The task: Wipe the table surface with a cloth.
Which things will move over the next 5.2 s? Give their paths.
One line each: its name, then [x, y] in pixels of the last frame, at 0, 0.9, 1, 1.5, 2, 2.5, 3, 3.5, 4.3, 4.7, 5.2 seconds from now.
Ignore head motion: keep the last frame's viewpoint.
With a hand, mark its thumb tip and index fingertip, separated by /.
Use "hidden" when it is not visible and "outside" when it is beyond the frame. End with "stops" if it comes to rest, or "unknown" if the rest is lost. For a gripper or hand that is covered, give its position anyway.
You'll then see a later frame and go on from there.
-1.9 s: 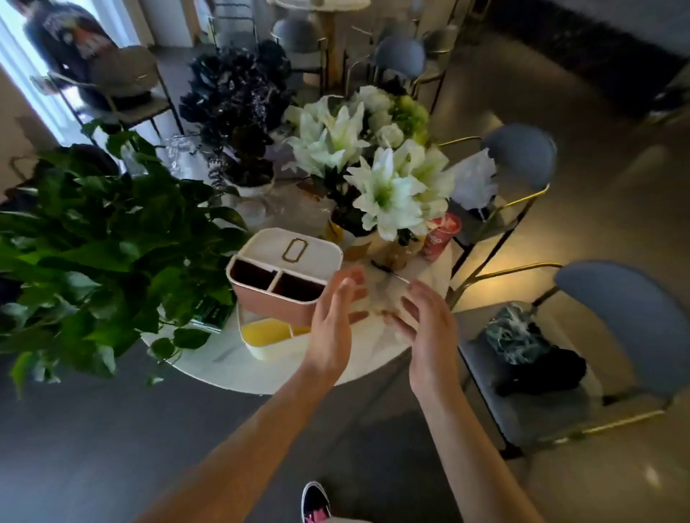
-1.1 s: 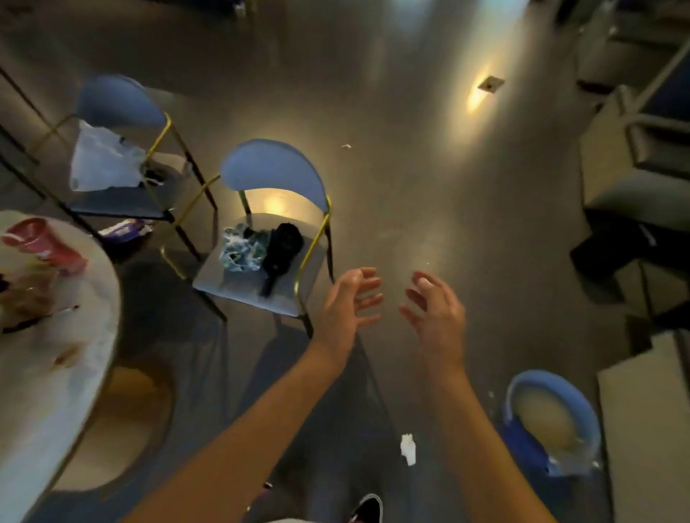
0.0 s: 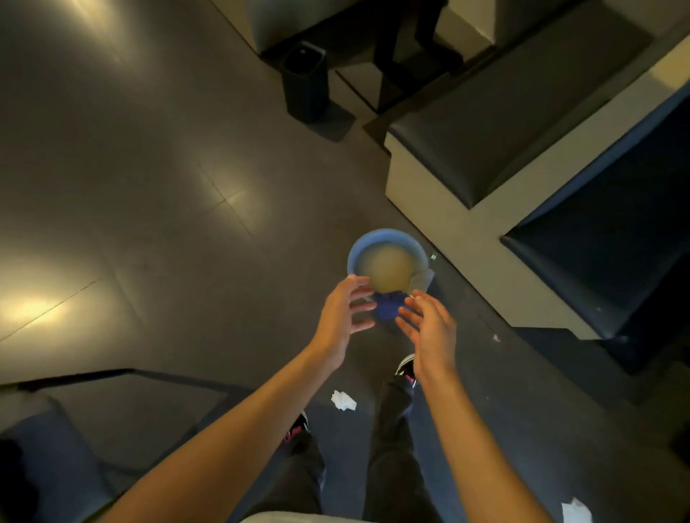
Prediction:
gray cleaning cloth: [420, 281] [420, 281] [420, 281] [421, 282] [429, 277] [443, 229] [398, 156] [223, 77] outside outside outside
left hand: [353, 278]/[373, 283] [426, 263]/[437, 272] [424, 266]/[434, 275] [409, 275]/[415, 280] [412, 267]/[415, 273] [434, 224]/[442, 230] [380, 151]/[394, 148] [190, 43]/[206, 49] outside outside outside
right hand: [415, 301]/[411, 294] [461, 276]/[453, 280] [453, 281]/[446, 285] [424, 282]/[426, 286] [433, 281]/[430, 285] [456, 228]/[449, 228] [420, 152]/[407, 166] [242, 64]/[255, 63] outside outside outside

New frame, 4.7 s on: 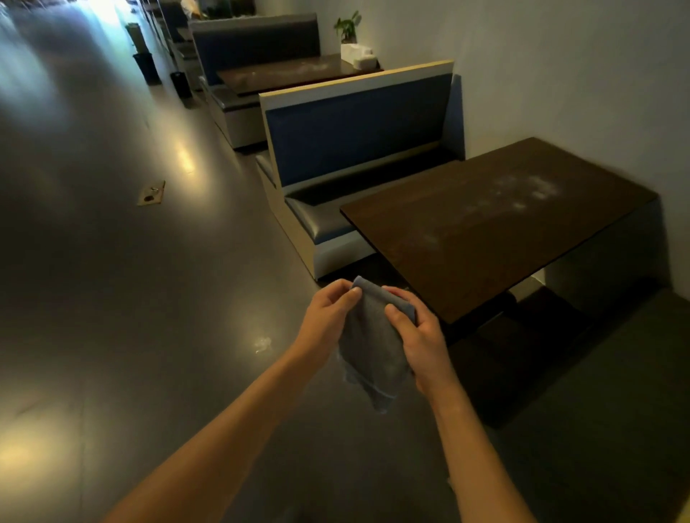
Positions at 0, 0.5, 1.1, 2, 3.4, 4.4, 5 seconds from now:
gray cleaning cloth: [375, 341] [436, 236] [462, 199] [486, 169] [559, 141] [573, 145] [546, 145]
left hand: [359, 290]/[367, 300] [432, 205]/[439, 221] [465, 179]/[463, 183] [458, 157]/[479, 175] [536, 138]/[547, 146] [558, 148]/[553, 145] [544, 145]/[533, 139]
right hand: [385, 300]/[380, 291] [449, 207]/[449, 205] [477, 191]/[479, 201] [489, 161]/[480, 167] [563, 136]/[556, 135] [573, 140]/[572, 144] [549, 146]/[543, 141]

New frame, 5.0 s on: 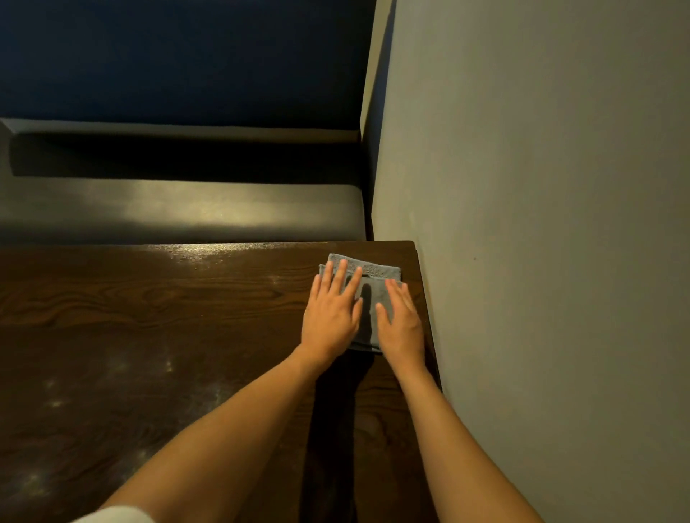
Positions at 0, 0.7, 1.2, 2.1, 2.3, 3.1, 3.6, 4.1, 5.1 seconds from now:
gray cleaning cloth: [364, 302] [373, 271] [364, 382] [382, 273] [382, 273] [394, 421] outside outside [395, 358]
left hand: [362, 297]/[358, 265] [372, 267]/[374, 240] [355, 388]/[367, 352] [381, 266]/[388, 239] [380, 265]/[387, 239] [392, 424]/[411, 390] outside outside [392, 358]/[408, 328]
right hand: [378, 303]/[389, 278] [379, 273]/[395, 250] [371, 392]/[387, 368] [385, 269]/[400, 246] [385, 269]/[399, 246] [392, 429]/[421, 405] outside outside [394, 363]/[419, 339]

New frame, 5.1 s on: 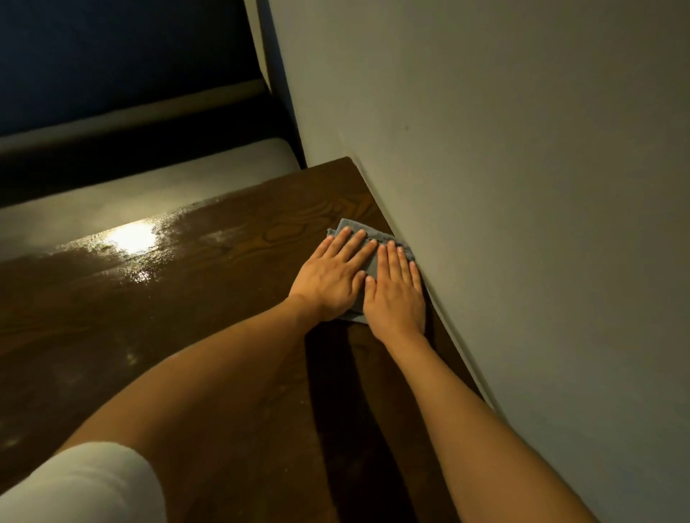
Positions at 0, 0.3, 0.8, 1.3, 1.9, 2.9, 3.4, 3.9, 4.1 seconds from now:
gray cleaning cloth: [369, 270] [321, 218] [207, 227] [156, 268] [295, 220] [200, 228] [67, 278] [38, 334] [95, 325]
left hand: [365, 269]/[372, 237] [317, 216]/[318, 188] [198, 222]/[195, 193] [149, 269]/[143, 237] [290, 221]/[285, 191] [189, 223]/[185, 195] [49, 275]/[50, 243] [22, 337]/[23, 300] [77, 331]/[80, 291]
right hand: [369, 274]/[386, 243] [322, 219]/[332, 189] [204, 219]/[208, 186] [158, 267]/[158, 231] [296, 224]/[302, 192] [198, 219]/[198, 186] [67, 271]/[66, 232] [42, 331]/[39, 289] [98, 325]/[98, 283]

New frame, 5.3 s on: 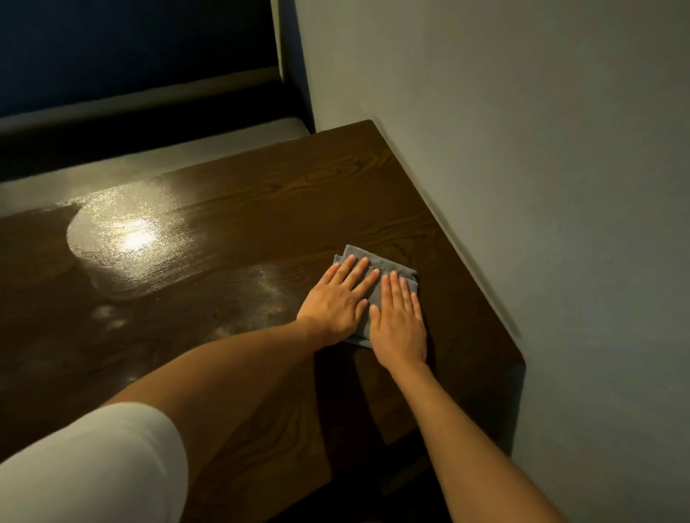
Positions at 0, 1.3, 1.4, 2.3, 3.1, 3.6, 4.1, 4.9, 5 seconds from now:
gray cleaning cloth: [372, 295] [410, 320] [388, 306] [134, 315] [57, 383] [195, 355] [340, 359] [301, 450] [269, 460]
left hand: [368, 297]/[375, 265] [405, 323]/[414, 291] [383, 310]/[392, 278] [118, 320]/[136, 282] [46, 395]/[57, 343] [189, 361]/[201, 316] [341, 364]/[354, 325] [298, 458]/[324, 416] [265, 471]/[294, 428]
right hand: [373, 303]/[389, 274] [411, 326]/[428, 300] [388, 313]/[407, 286] [133, 322]/[153, 282] [65, 394]/[78, 345] [197, 367]/[213, 324] [338, 373]/[363, 340] [293, 471]/[331, 435] [262, 483]/[303, 446]

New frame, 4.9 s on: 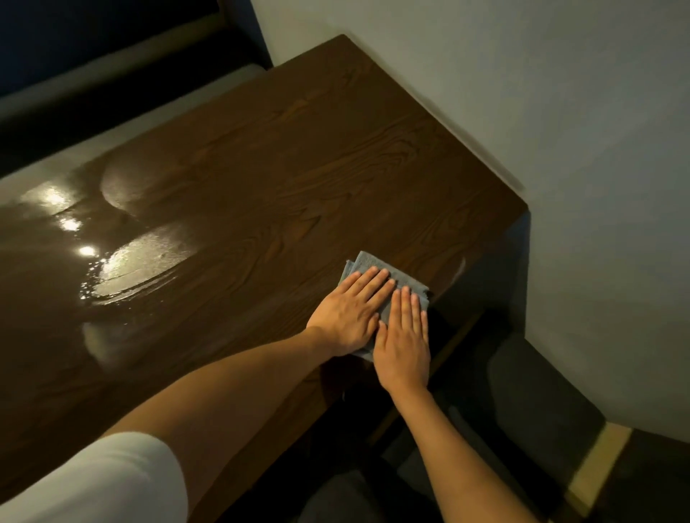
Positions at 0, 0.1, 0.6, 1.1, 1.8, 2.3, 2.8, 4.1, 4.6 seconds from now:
gray cleaning cloth: [382, 305] [360, 319] [309, 339] [372, 258] [450, 239] [412, 296] [298, 396] [180, 242] [69, 256]
left hand: [382, 310]/[392, 275] [361, 324]/[373, 288] [306, 346]/[319, 305] [374, 259]/[381, 227] [453, 240]/[463, 215] [414, 302]/[428, 274] [295, 403]/[316, 363] [174, 246]/[178, 212] [61, 261]/[62, 225]
right hand: [383, 319]/[400, 291] [361, 333]/[381, 306] [309, 353]/[330, 320] [373, 269]/[389, 239] [450, 251]/[469, 228] [411, 311]/[433, 288] [293, 415]/[325, 378] [182, 251]/[197, 216] [70, 265]/[81, 228]

